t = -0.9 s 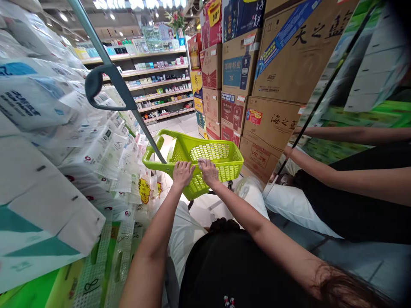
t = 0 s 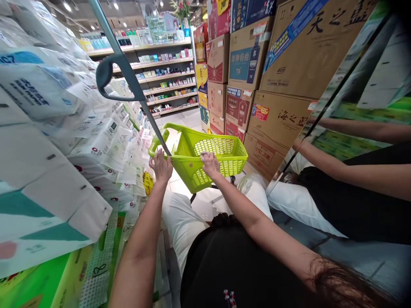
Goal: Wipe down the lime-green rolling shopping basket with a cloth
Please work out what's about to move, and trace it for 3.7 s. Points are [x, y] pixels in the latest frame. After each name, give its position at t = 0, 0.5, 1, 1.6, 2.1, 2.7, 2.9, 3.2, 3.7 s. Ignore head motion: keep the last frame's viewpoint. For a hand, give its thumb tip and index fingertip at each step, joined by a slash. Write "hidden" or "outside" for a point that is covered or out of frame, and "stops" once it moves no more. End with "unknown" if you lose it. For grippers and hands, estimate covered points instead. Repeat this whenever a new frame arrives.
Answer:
small whitish cloth: [205, 157] [198, 156] [200, 157] [188, 160] [189, 160] [221, 160] [233, 159] [230, 162] [241, 162]
left hand: [169, 158]/[164, 150] [167, 158]/[168, 150] [175, 159]/[178, 153] [177, 150]/[184, 150] [179, 150]/[187, 152] [191, 153]/[195, 158] stops
right hand: [208, 164]/[206, 157] [194, 164]/[191, 155] [201, 165]/[198, 156] [190, 167]/[188, 162] [189, 167]/[187, 162] [223, 168]/[220, 161] [231, 167]/[231, 161] [231, 168]/[229, 162] [237, 166]/[241, 161]

